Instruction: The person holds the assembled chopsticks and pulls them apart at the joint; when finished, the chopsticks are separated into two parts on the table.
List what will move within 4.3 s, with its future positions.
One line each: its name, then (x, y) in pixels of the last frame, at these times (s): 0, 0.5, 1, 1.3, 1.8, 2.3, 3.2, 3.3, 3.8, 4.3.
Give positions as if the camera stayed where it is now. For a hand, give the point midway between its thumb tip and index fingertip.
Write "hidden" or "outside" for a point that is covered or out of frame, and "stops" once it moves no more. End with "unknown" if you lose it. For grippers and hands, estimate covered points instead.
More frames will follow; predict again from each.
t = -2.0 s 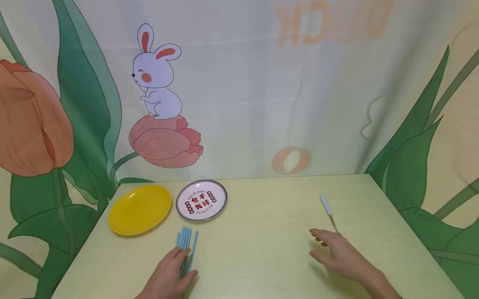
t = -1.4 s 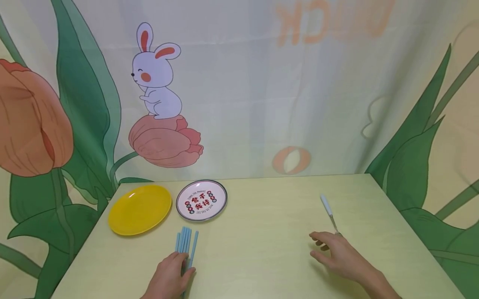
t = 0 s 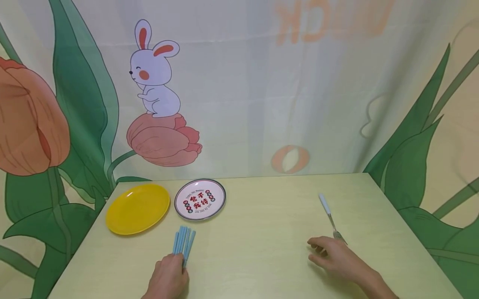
blue chopstick handle half: (190, 245) (197, 243) (210, 243) (218, 245) (226, 249) (231, 248) (242, 249) (243, 249) (248, 248) (253, 248)
blue chopstick tip half: (184, 268) (183, 266) (189, 257) (195, 254) (202, 254) (207, 252) (216, 251) (217, 251) (223, 250) (227, 248)
left hand: (189, 260) (191, 254) (196, 248) (203, 247) (209, 247) (214, 245) (222, 243) (223, 243) (228, 241) (231, 240)
right hand: (303, 242) (300, 242) (296, 242) (292, 240) (289, 240) (287, 240) (280, 240) (279, 239) (275, 239) (270, 238)

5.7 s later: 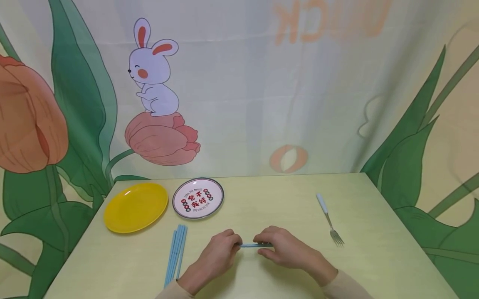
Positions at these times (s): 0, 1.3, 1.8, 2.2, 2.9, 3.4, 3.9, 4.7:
blue chopstick handle half: (260, 245) (286, 237) (287, 239) (287, 240) (288, 244) (287, 247) (286, 250) (286, 259)
blue chopstick tip half: (234, 246) (213, 233) (214, 240) (218, 242) (222, 240) (224, 241) (225, 241) (227, 243)
left hand: (241, 238) (216, 228) (221, 233) (225, 235) (228, 232) (230, 234) stops
right hand: (255, 240) (277, 228) (273, 232) (274, 234) (275, 239) (273, 241) (272, 245) (273, 253)

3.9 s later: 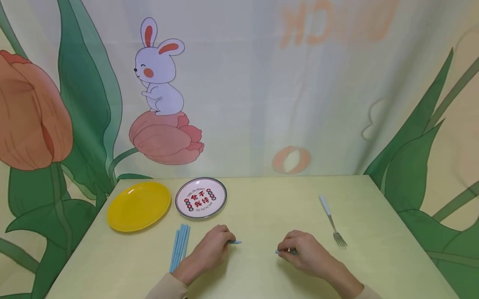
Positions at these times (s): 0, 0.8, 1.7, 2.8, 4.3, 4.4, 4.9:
blue chopstick handle half: (290, 252) (290, 260) (289, 266) (289, 271) (290, 277) stops
right hand: (276, 246) (276, 254) (276, 259) (275, 263) (276, 268) stops

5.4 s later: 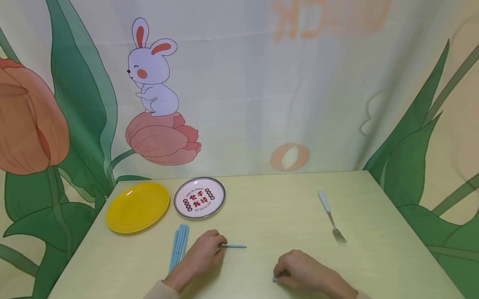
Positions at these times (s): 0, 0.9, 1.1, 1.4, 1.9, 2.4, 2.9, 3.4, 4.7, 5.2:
left hand: (227, 238) (209, 248) (206, 249) (200, 252) (195, 256) (193, 257) (191, 258) (188, 260) (182, 260) (184, 257)

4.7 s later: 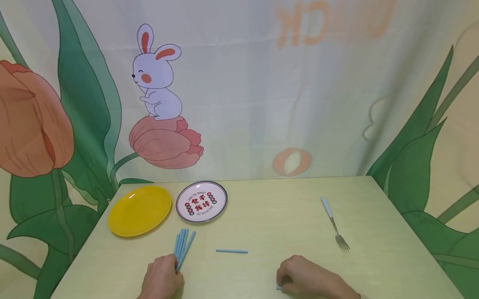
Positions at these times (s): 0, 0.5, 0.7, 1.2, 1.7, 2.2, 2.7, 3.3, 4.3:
blue chopstick handle half: (189, 245) (193, 243) (194, 242) (201, 239) (210, 238) (217, 236) (227, 238) (237, 240) (254, 243)
blue chopstick tip half: (178, 269) (180, 267) (181, 267) (184, 263) (191, 259) (196, 256) (204, 253) (212, 249) (228, 246)
left hand: (183, 264) (185, 261) (186, 259) (191, 255) (197, 252) (203, 248) (211, 245) (217, 242) (229, 238)
right hand: (277, 278) (277, 278) (277, 277) (273, 264) (272, 256) (269, 250) (267, 245) (266, 241) (256, 239)

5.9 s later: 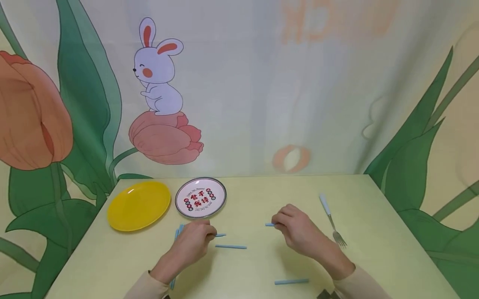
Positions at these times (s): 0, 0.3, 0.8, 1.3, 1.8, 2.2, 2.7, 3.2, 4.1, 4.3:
blue chopstick handle half: (281, 225) (284, 235) (285, 238) (285, 240) (285, 244) (284, 247) (283, 250) (284, 255) (284, 262) (284, 264)
blue chopstick tip half: (213, 235) (212, 243) (214, 243) (216, 241) (218, 239) (220, 238) (220, 238) (223, 237) stops
left hand: (216, 229) (216, 235) (218, 235) (220, 233) (222, 231) (223, 230) (224, 230) (226, 230) stops
right hand: (276, 218) (276, 229) (276, 232) (276, 234) (275, 238) (275, 241) (273, 244) (273, 248) (273, 255) (272, 256)

